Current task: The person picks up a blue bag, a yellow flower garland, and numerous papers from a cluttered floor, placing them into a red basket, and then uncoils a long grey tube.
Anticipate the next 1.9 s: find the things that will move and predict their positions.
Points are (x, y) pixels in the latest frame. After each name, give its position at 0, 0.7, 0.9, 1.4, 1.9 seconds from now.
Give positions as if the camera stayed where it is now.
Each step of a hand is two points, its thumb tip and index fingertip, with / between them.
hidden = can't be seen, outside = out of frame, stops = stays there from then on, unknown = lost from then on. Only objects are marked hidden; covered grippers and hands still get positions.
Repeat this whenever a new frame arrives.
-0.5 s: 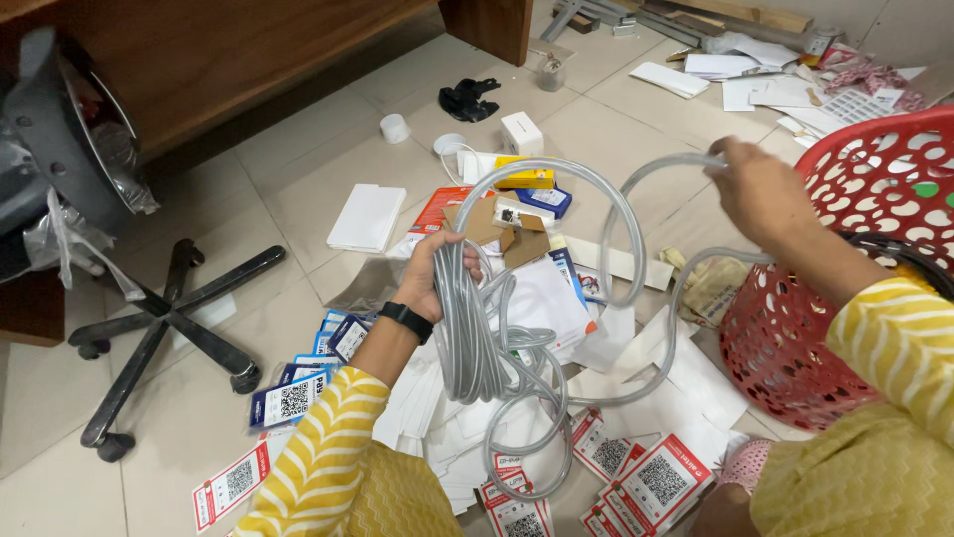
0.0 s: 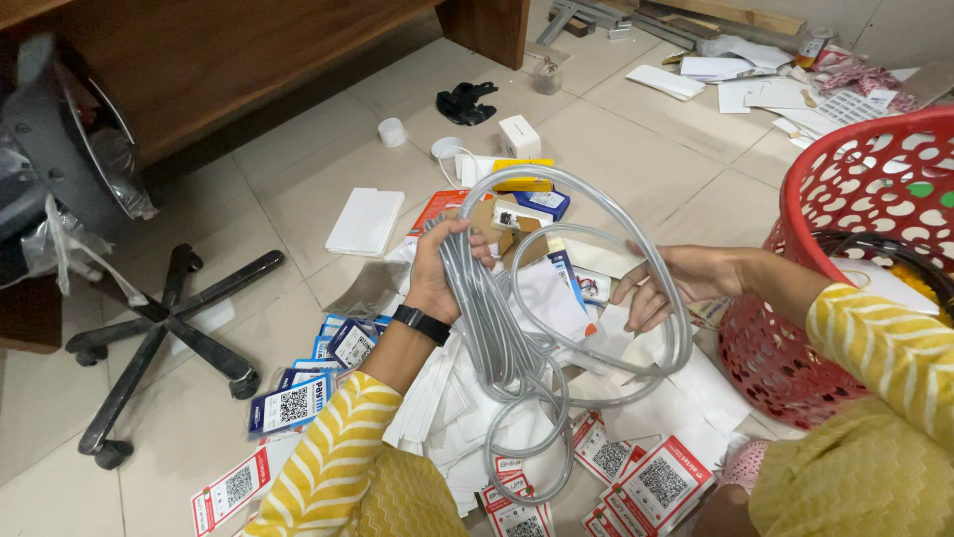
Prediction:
long grey coiled tube: (492, 328) (469, 323) (474, 334) (503, 316) (481, 315)
left hand: (462, 220)/(466, 231) (421, 213)/(429, 224) (455, 225)/(468, 235) (474, 219)/(488, 222) (477, 232)/(490, 235)
right hand: (631, 251)/(622, 300) (689, 230)/(700, 224) (721, 180)/(726, 178) (603, 357)/(610, 366) (588, 286)/(586, 284)

